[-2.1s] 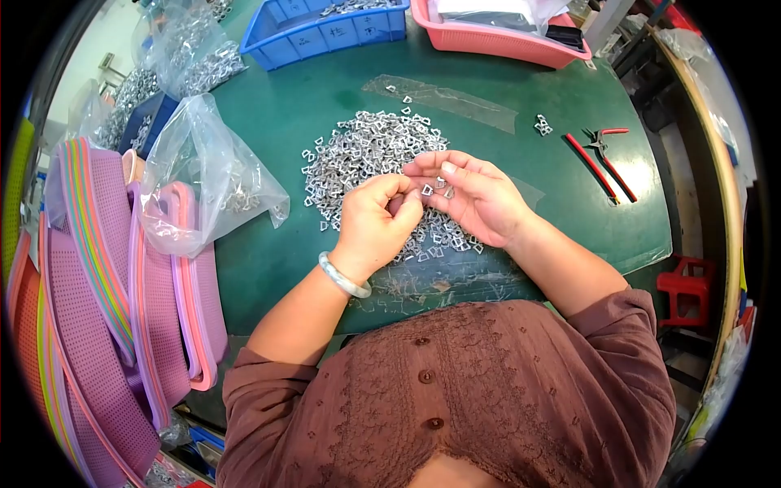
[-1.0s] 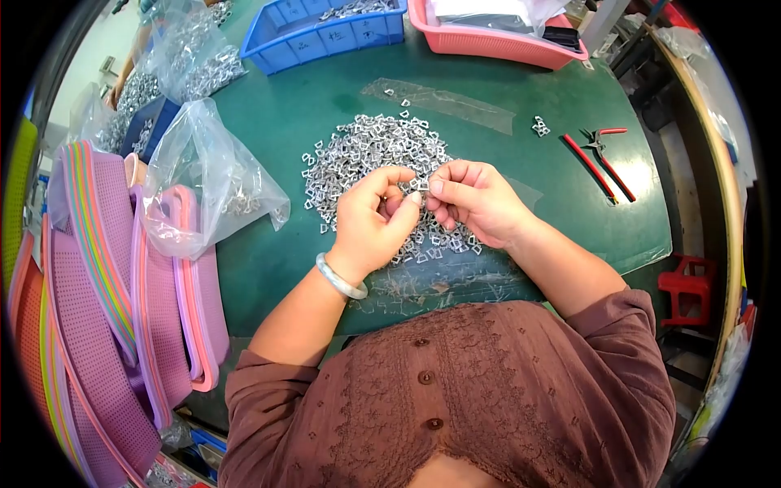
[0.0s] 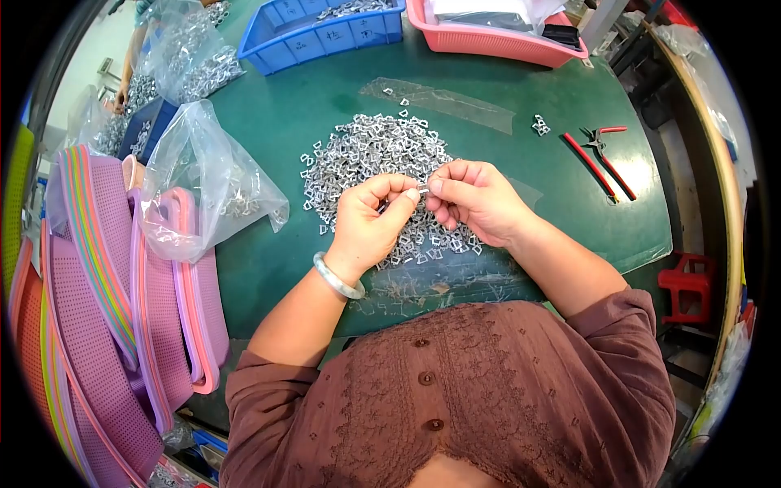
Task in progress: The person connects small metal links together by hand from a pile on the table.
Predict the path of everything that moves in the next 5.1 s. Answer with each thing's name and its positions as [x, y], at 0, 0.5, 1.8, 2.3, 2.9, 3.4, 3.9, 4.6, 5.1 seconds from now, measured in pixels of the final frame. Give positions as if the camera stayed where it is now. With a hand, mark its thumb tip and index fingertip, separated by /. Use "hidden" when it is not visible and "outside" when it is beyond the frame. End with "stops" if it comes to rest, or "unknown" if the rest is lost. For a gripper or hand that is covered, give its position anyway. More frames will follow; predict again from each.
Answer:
small silver metal link: hidden hidden [448, 202] [454, 208] hidden hidden [443, 199] [422, 188] [421, 189]
left hand: [413, 195]/[416, 191] [408, 187]/[417, 197] [414, 194]/[418, 188] [412, 190]/[419, 187] [407, 186]/[416, 197] [403, 187]/[410, 191] [436, 213]/[438, 196] [412, 188]/[414, 186] [410, 189]/[415, 193]
right hand: [434, 182]/[434, 190] [434, 182]/[432, 190] [437, 170]/[420, 177] [436, 179]/[431, 190] [433, 185]/[427, 188] [439, 171]/[427, 180] [454, 151]/[416, 163] [429, 193]/[422, 194] [430, 190]/[427, 196]

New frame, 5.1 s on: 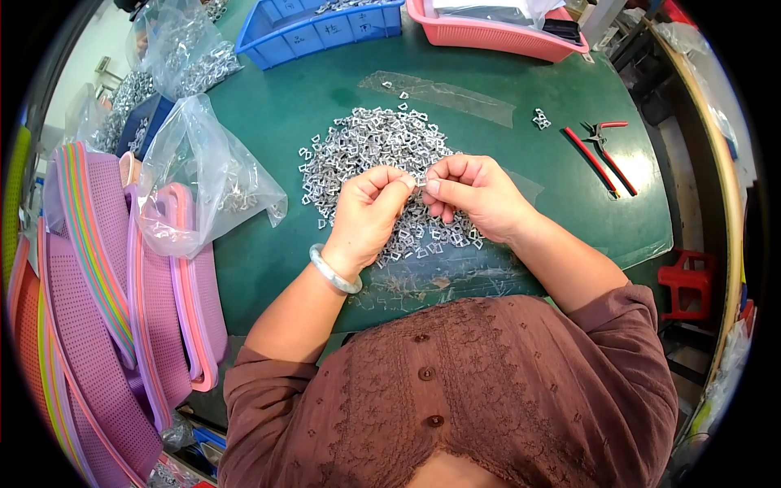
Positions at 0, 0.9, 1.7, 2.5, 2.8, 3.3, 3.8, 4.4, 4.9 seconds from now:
left hand: [410, 182]/[415, 186] [410, 181]/[415, 179] [392, 174]/[402, 169] [417, 186]/[422, 184] [418, 187]/[425, 186] [408, 178]/[419, 180] [413, 186]/[424, 176] [406, 179]/[413, 186] [390, 175]/[395, 170]
right hand: [431, 183]/[427, 189] [437, 173]/[428, 177] [441, 180]/[438, 174] [433, 185]/[427, 173] [431, 188]/[422, 175] [438, 175]/[431, 171] [434, 170]/[432, 180] [436, 170]/[431, 173] [451, 175]/[446, 164]

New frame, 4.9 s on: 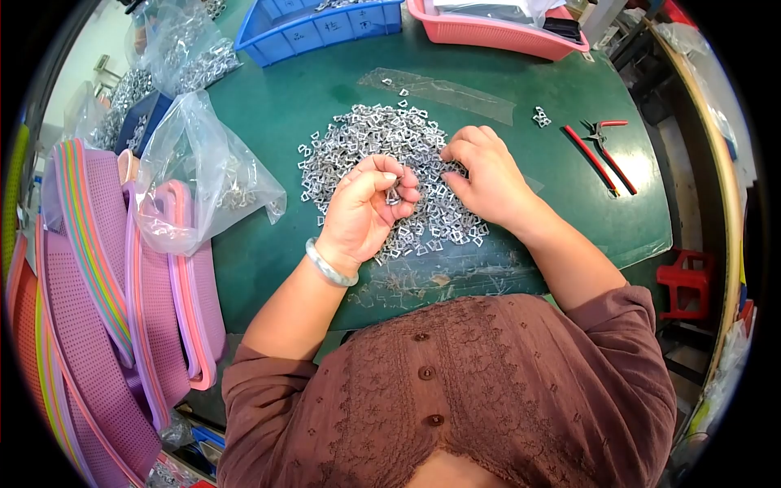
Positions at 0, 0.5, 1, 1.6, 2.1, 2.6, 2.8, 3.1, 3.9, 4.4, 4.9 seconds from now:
small silver metal link: hidden [427, 170] [424, 174] [424, 178] [423, 180] [408, 177] hidden hidden hidden hidden hidden
left hand: [390, 172]/[395, 167] [407, 176]/[417, 172] [414, 179]/[419, 179] [408, 177]/[419, 178] [408, 178]/[419, 177] [398, 174]/[407, 174] [384, 171]/[395, 161] [390, 169]/[404, 165] [401, 172]/[408, 179] [406, 174]/[412, 179] [408, 176]/[411, 172]
right hand: [451, 172]/[447, 161] [438, 170]/[434, 168] [436, 166]/[428, 171] [436, 176]/[428, 173] [434, 175]/[428, 171] [438, 162]/[434, 161] [448, 158]/[444, 149] [437, 162]/[430, 151] [432, 179]/[427, 171] stops

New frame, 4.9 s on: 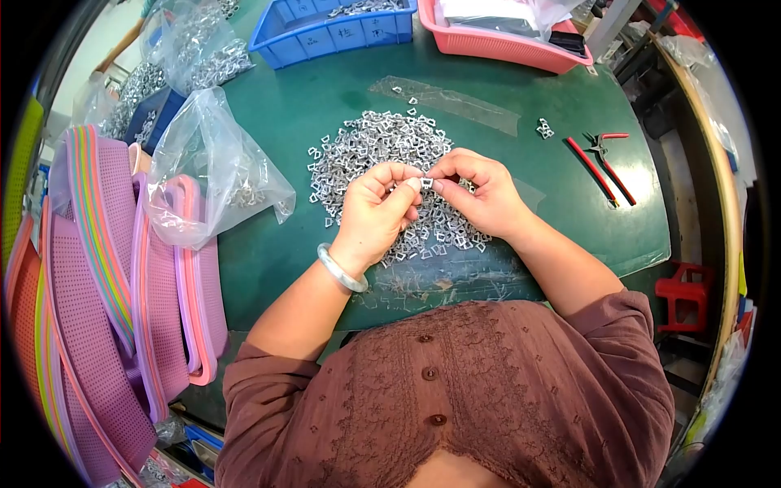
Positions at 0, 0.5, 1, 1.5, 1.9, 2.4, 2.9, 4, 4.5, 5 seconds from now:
small silver metal link: [427, 184] [407, 182] hidden hidden hidden hidden hidden hidden hidden hidden
left hand: [417, 181]/[420, 177] [397, 176]/[405, 169] [406, 171]/[418, 178] [408, 175]/[413, 175] [414, 178]/[420, 183] [414, 182]/[422, 192] [413, 181]/[421, 190] [414, 182]/[420, 188] [420, 184]/[425, 183] [421, 182]/[425, 183]
right hand: [439, 185]/[433, 179] [452, 168]/[447, 161] [440, 184]/[436, 175] [436, 187]/[433, 182] [438, 181]/[434, 181] [436, 184]/[432, 184] [438, 180]/[432, 183] [437, 185]/[432, 182] stops

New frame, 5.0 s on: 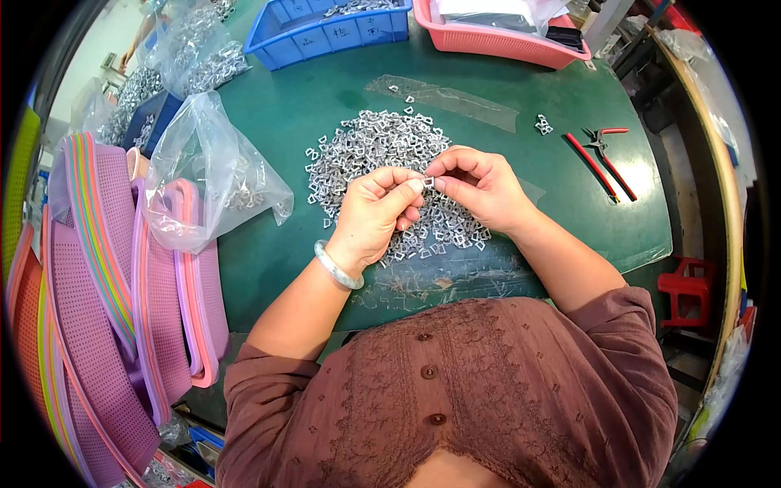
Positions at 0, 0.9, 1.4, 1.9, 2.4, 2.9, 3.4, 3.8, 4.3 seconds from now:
left hand: [417, 181]/[422, 182] [362, 173]/[374, 166] [257, 145]/[264, 131] [206, 152]/[209, 146] [211, 147]/[210, 144] [254, 120]/[245, 116] [410, 163]/[404, 162] [411, 172]/[410, 170] [416, 175]/[413, 174]
right hand: [439, 183]/[430, 175] [439, 188]/[430, 168] [439, 202]/[432, 191] [440, 201]/[431, 192] [441, 201]/[433, 191] [435, 206]/[430, 196] [439, 220]/[427, 205] stops

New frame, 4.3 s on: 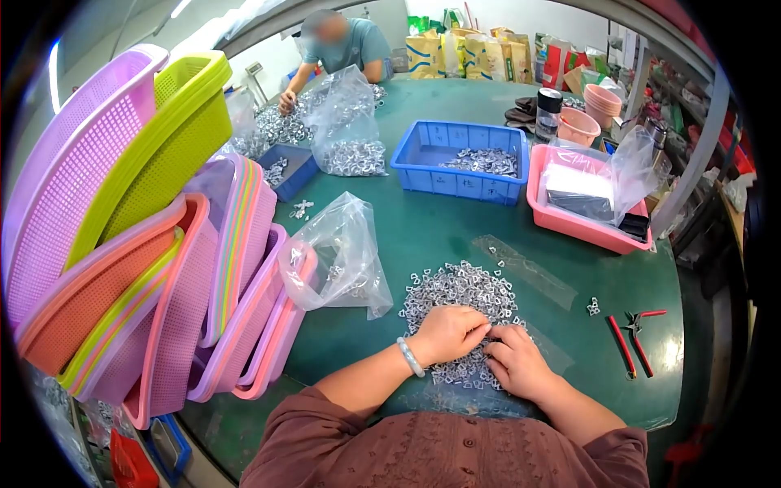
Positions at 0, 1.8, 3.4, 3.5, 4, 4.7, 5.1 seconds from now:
right hand: [491, 363]/[489, 351] [493, 361]/[485, 350] [493, 362]/[486, 349] [492, 362]/[488, 350] [495, 354]/[499, 346] [508, 332]/[505, 324] [507, 332]/[502, 326]

